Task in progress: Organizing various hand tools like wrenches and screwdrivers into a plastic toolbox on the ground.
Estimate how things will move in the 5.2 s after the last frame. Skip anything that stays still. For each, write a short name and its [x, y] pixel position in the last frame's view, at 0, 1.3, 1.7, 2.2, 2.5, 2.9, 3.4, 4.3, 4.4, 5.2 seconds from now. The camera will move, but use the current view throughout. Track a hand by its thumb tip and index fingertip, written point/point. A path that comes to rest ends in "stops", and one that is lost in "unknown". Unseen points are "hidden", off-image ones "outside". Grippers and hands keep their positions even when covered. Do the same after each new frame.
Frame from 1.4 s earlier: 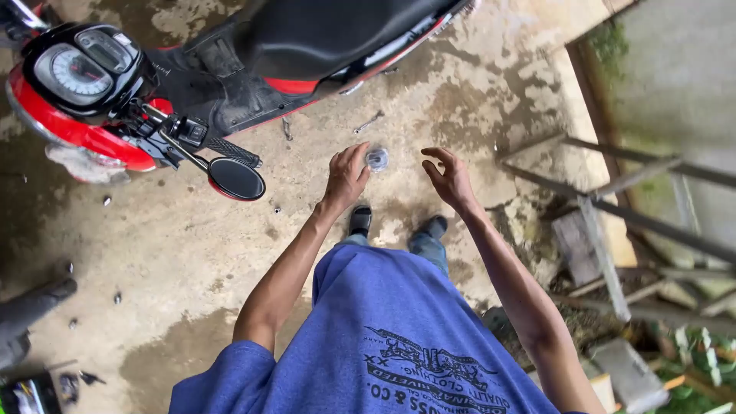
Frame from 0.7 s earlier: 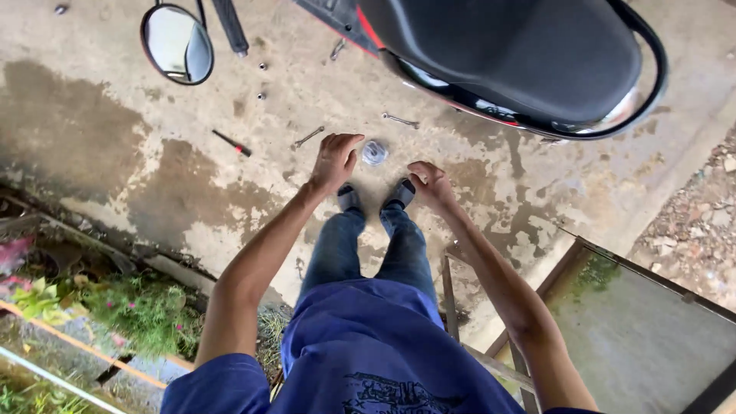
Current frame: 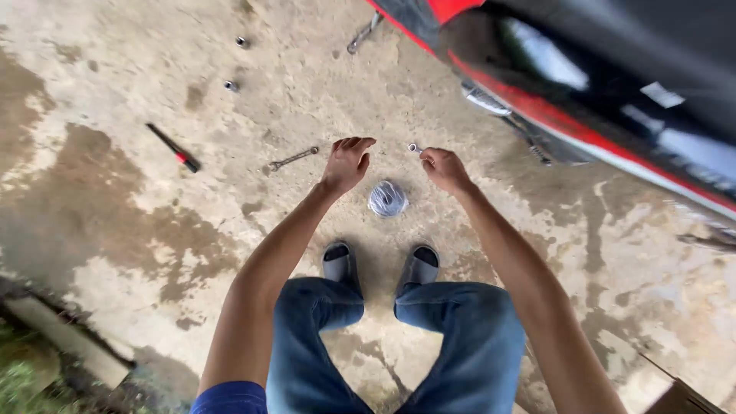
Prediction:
silver combination wrench: [423, 152] [423, 152] [441, 163] [387, 139] [382, 142] [382, 150] stops
left hand: [365, 156]/[374, 142] [364, 159]/[368, 154] [364, 157]/[370, 151] [353, 139]/[352, 130] [359, 149]/[360, 140] [353, 141]/[352, 135] [353, 154]/[355, 142] [351, 156]/[352, 146] [352, 156]/[353, 148] [360, 142]/[360, 142]
right hand: [423, 162]/[420, 157] [424, 168]/[423, 169] [431, 146]/[431, 145] [421, 122]/[424, 115] [410, 130]/[413, 123] [412, 146]/[411, 138] [412, 158]/[408, 148] [414, 154]/[411, 145] [414, 153]/[412, 143] [413, 149]/[414, 150]

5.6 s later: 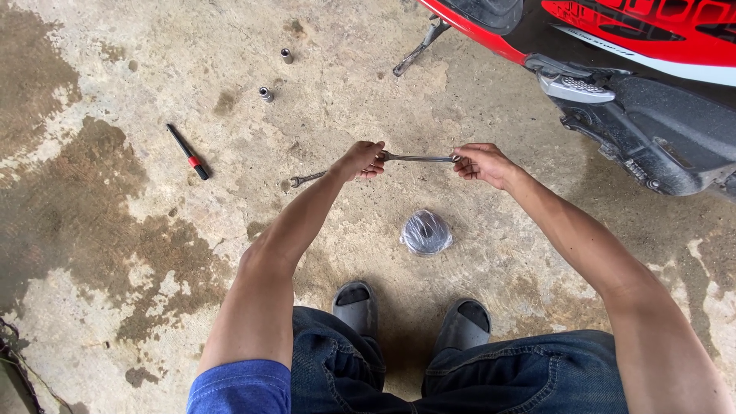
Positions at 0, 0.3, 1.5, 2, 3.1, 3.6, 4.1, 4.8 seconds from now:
left hand: [383, 142]/[383, 156] [379, 154]/[381, 146] [382, 136]/[383, 145] [382, 145]/[383, 154] [383, 160]/[387, 142] [383, 165]/[386, 148] [376, 164]/[380, 150] unknown
right hand: [456, 149]/[454, 152] [453, 161]/[450, 153] [448, 161]/[451, 160] [449, 160]/[452, 161] [454, 158]/[461, 152] [454, 160]/[454, 157] [447, 162]/[447, 158] unknown

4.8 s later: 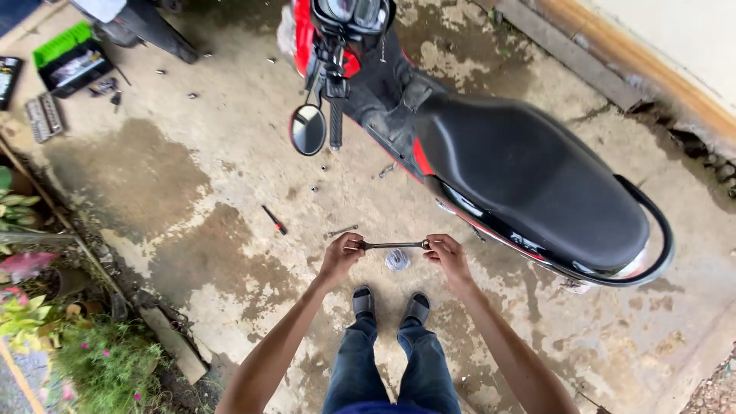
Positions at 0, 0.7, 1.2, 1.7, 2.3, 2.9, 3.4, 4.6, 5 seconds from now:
silver combination wrench: [393, 245] [363, 275] [243, 276] [107, 282] outside outside outside outside outside
left hand: [364, 252]/[362, 238] [316, 281]/[318, 270] [203, 299]/[206, 290] [68, 309]/[74, 307] outside outside outside outside outside
right hand: [431, 242]/[427, 237] [407, 285]/[401, 264] [288, 269]/[285, 265] [146, 263]/[140, 254] [22, 147]/[18, 140] outside outside outside outside

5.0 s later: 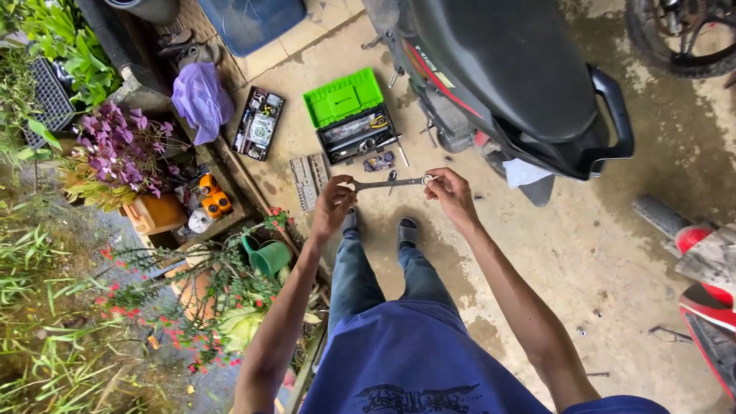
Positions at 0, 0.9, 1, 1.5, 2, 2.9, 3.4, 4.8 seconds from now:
silver combination wrench: [389, 183] [373, 152] [373, 150] [362, 126] [359, 137] [351, 144] [347, 145] [370, 150]
purple patterned rag: [378, 162] [378, 162] [378, 162] [378, 162] [378, 162] [378, 162] [375, 160] [378, 141]
left hand: [353, 192]/[352, 177] [355, 152]/[356, 146] [355, 150]/[356, 144] [353, 123]/[353, 120] [357, 131]/[355, 130] [352, 142]/[351, 139] [348, 145]/[347, 140] [371, 147]/[373, 141]
right hand: [428, 182]/[425, 173] [392, 154]/[391, 151] [392, 153]/[390, 151] [375, 140]/[374, 137] [370, 149]/[369, 151] [380, 162]/[373, 162] [381, 162]/[372, 161] [380, 142]/[374, 135]

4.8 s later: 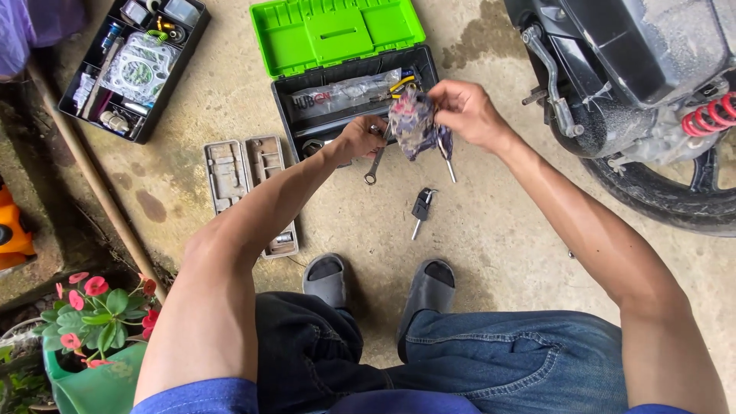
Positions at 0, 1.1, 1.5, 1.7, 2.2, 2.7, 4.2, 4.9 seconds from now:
silver combination wrench: [381, 149] [381, 165] [374, 170] [381, 166] [384, 165] [398, 150] [397, 165] [409, 176]
purple patterned rag: [416, 122] [409, 133] [430, 96] [391, 135] [448, 132] [422, 154] [440, 127] [406, 150]
left hand: [386, 143]/[389, 132] [394, 157]/[400, 147] [380, 167]/[387, 152] [389, 162]/[389, 147] [385, 168]/[386, 163] [380, 161]/[393, 158] [397, 169]/[403, 156] [403, 144]/[398, 134]
right hand: [432, 119]/[420, 97] [414, 132]/[410, 130] [443, 93]/[438, 84] [397, 154]/[388, 143] [458, 132]/[453, 119] [428, 149]/[426, 151] [448, 128]/[438, 132] [405, 150]/[408, 153]

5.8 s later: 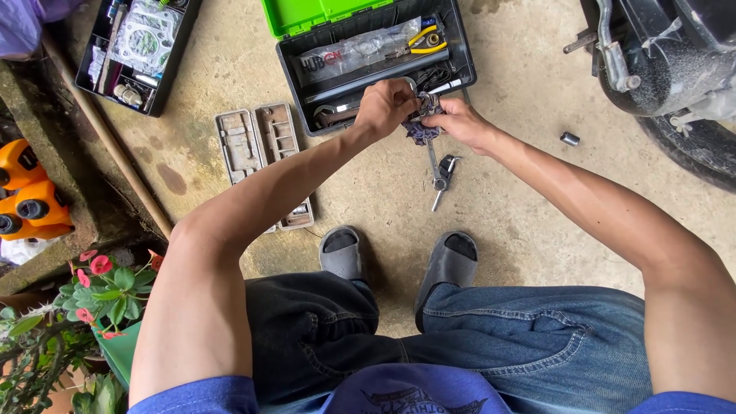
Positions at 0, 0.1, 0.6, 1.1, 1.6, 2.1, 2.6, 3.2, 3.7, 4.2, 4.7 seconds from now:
silver combination wrench: [430, 145] [428, 145] [402, 122] [431, 134] [418, 127] [407, 103] [413, 121] [402, 87] [392, 92] [417, 121] [413, 113]
purple patterned rag: [423, 120] [423, 118] [421, 109] [451, 70] [430, 86] [427, 131] [420, 138] [420, 131] [436, 103] [424, 119] [420, 120]
left hand: [419, 102]/[414, 106] [417, 100]/[412, 105] [401, 89]/[405, 89] [417, 93]/[417, 99] [399, 94]/[398, 97] [386, 76]/[383, 81] [387, 83]/[389, 86] [403, 91]/[401, 90] [388, 89]/[390, 86] [408, 107]/[412, 108] [411, 82]/[412, 102]
right hand: [421, 120]/[420, 121] [420, 119]/[418, 117] [422, 117]/[430, 122] [457, 75]/[451, 60] [441, 88]/[439, 59] [424, 126]/[420, 108] [417, 139]/[418, 124] [418, 131]/[420, 116] [441, 100]/[436, 90] [421, 112]/[418, 96] [419, 107]/[415, 94]

